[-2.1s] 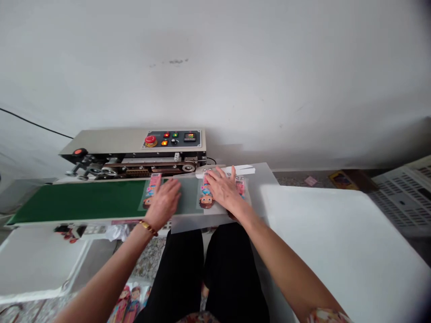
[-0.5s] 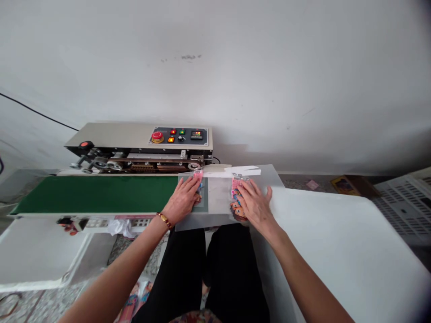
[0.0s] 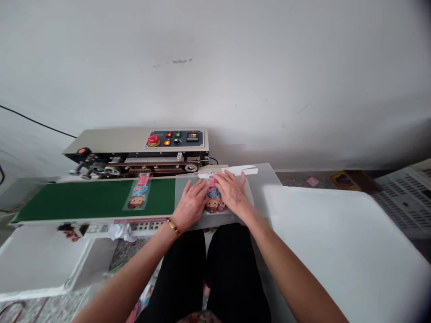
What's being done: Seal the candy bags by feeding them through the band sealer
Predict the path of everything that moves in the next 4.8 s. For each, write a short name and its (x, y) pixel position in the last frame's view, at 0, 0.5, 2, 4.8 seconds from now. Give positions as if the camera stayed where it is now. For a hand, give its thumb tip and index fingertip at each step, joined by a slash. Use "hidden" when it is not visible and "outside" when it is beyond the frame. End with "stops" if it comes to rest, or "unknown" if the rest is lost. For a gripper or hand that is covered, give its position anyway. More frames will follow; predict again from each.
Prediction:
doll-print candy bag: (213, 196) (210, 195) (104, 194) hidden
doll-print candy bag: (222, 198) (219, 197) (199, 189) hidden
left hand: (203, 197)/(208, 187) (209, 198)/(213, 183) (198, 198)/(203, 186) outside/(69, 317)
right hand: (220, 183)/(212, 178) (216, 173)/(210, 175) (225, 180)/(218, 177) (140, 295)/(127, 279)

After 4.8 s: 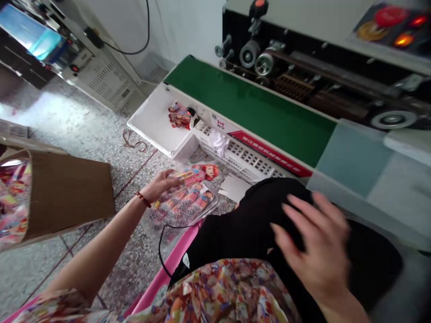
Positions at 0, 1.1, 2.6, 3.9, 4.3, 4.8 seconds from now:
stack of doll-print candy bags: (197, 174) outside outside (423, 195) outside (425, 192)
doll-print candy bag: hidden hidden outside (356, 146) (299, 107) (299, 107)
doll-print candy bag: hidden hidden hidden hidden outside (363, 144)
left hand: (185, 181)/(181, 176) outside/(427, 153) (378, 157)/(389, 149) (339, 145)/(351, 134) (377, 163)/(397, 155) (337, 149)/(353, 138)
right hand: (274, 222)/(278, 203) outside (419, 164)/(412, 148) (420, 171)/(403, 162) outside/(410, 149) (412, 174)/(399, 164)

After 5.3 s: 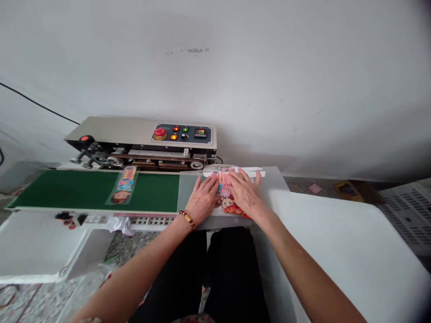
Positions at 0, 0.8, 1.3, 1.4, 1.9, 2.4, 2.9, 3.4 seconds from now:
stack of doll-print candy bags: (230, 195) (235, 195) (234, 194) (236, 194) (250, 194) (244, 191) (251, 196) (219, 194)
doll-print candy bag: (215, 191) (69, 186) (69, 186) (69, 186) hidden hidden hidden hidden
red-haired doll candy bag: hidden (207, 190) (143, 187) (143, 187) (143, 187) hidden hidden hidden
red-haired doll candy bag: hidden hidden (214, 191) (211, 191) (157, 187) (157, 187) (157, 187) hidden
red-haired doll candy bag: hidden hidden hidden hidden (216, 192) (181, 189) (123, 187) (123, 187)
red-haired doll candy bag: hidden hidden hidden hidden hidden hidden (216, 190) (174, 186)
left hand: (216, 195)/(220, 183) (203, 192)/(207, 179) (212, 194)/(216, 182) (210, 194)/(215, 182) (205, 193)/(211, 182) (180, 193)/(185, 181) (214, 197)/(219, 186) (182, 191)/(186, 183)
right hand: (232, 183)/(223, 178) (232, 186)/(227, 178) (225, 184)/(221, 176) (233, 186)/(227, 176) (219, 186)/(216, 177) (236, 190)/(232, 181) (223, 187)/(218, 178) (217, 190)/(214, 181)

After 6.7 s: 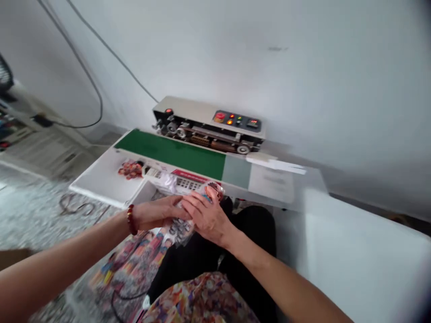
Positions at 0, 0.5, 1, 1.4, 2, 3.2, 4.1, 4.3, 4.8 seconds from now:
stack of doll-print candy bags: (197, 206) (278, 174) (277, 178) (274, 176) (269, 176) (272, 178) (274, 177) (277, 179) (282, 180)
doll-print candy bag: hidden hidden hidden hidden (307, 157) (253, 153) (200, 126) (200, 126) hidden
doll-print candy bag: hidden hidden hidden hidden hidden hidden (250, 170) (245, 167) (200, 152)
left hand: (195, 213)/(194, 205) (272, 180)/(271, 167) (277, 182)/(278, 166) (268, 177)/(268, 167) (258, 175)/(261, 162) (228, 167)/(234, 159) (246, 173)/(251, 166) (239, 170)/(244, 163) (251, 174)/(258, 167)
right hand: (191, 217)/(178, 204) (277, 173)/(274, 166) (278, 168)/(287, 161) (280, 169)/(279, 160) (271, 171)/(266, 163) (264, 172)/(261, 167) (261, 172)/(256, 167) (263, 176)/(258, 168) (269, 173)/(264, 166)

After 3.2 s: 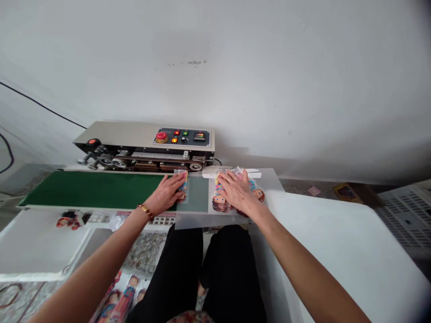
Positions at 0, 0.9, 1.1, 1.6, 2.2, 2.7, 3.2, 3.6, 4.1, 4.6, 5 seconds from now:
stack of doll-print candy bags: (230, 191) (232, 190) (235, 190) (239, 190) (245, 188) (244, 191) (238, 190) (243, 191) (236, 188) (242, 189) (245, 189)
doll-print candy bag: (181, 186) (72, 181) (72, 181) hidden hidden hidden hidden hidden hidden hidden hidden
doll-print candy bag: hidden (203, 191) (198, 189) (141, 185) (141, 185) hidden hidden hidden hidden hidden hidden
doll-print candy bag: hidden (212, 193) (214, 195) (208, 190) (148, 186) (148, 186) (148, 186) hidden hidden hidden hidden
doll-print candy bag: hidden hidden hidden (224, 194) (209, 191) (168, 186) (112, 184) (112, 184) hidden hidden hidden
doll-print candy bag: hidden hidden hidden hidden hidden (217, 191) (208, 188) (177, 186) (118, 184) (118, 184) hidden
doll-print candy bag: hidden hidden hidden hidden hidden hidden hidden (212, 190) (207, 188) (188, 187) (143, 185)
left hand: (182, 191)/(188, 179) (202, 194)/(206, 183) (194, 193)/(200, 182) (207, 194)/(214, 183) (203, 193)/(210, 183) (176, 188)/(182, 180) (207, 195)/(214, 183) (174, 189)/(179, 182) (208, 197)/(213, 185) (185, 194)/(191, 183) (208, 195)/(213, 183)
right hand: (220, 188)/(217, 182) (216, 189)/(211, 183) (219, 192)/(214, 184) (224, 188)/(218, 181) (215, 185)/(209, 178) (210, 185)/(212, 179) (227, 191)/(222, 184) (210, 185)/(209, 179) (234, 188)/(229, 181) (219, 187)/(216, 180) (219, 182)/(216, 178)

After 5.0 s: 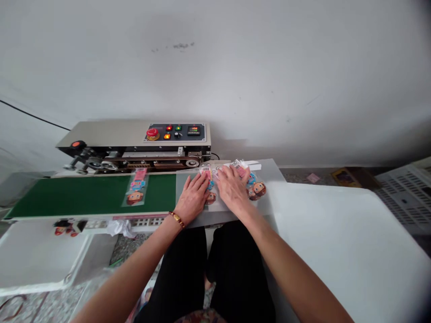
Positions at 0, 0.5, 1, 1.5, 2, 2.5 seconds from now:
doll-print candy bag: (209, 187) (209, 186) (209, 186) (165, 185) (106, 189) (106, 189)
doll-print candy bag: hidden hidden (227, 182) (212, 183) (197, 183) (136, 187)
left hand: (207, 191)/(212, 178) (207, 192)/(211, 179) (207, 192)/(212, 179) (189, 188)/(194, 179) (193, 193)/(198, 182) (204, 191)/(211, 181)
right hand: (218, 177)/(215, 173) (215, 167)/(211, 169) (235, 184)/(224, 176) (212, 185)/(209, 175) (250, 186)/(245, 176) (215, 187)/(211, 180)

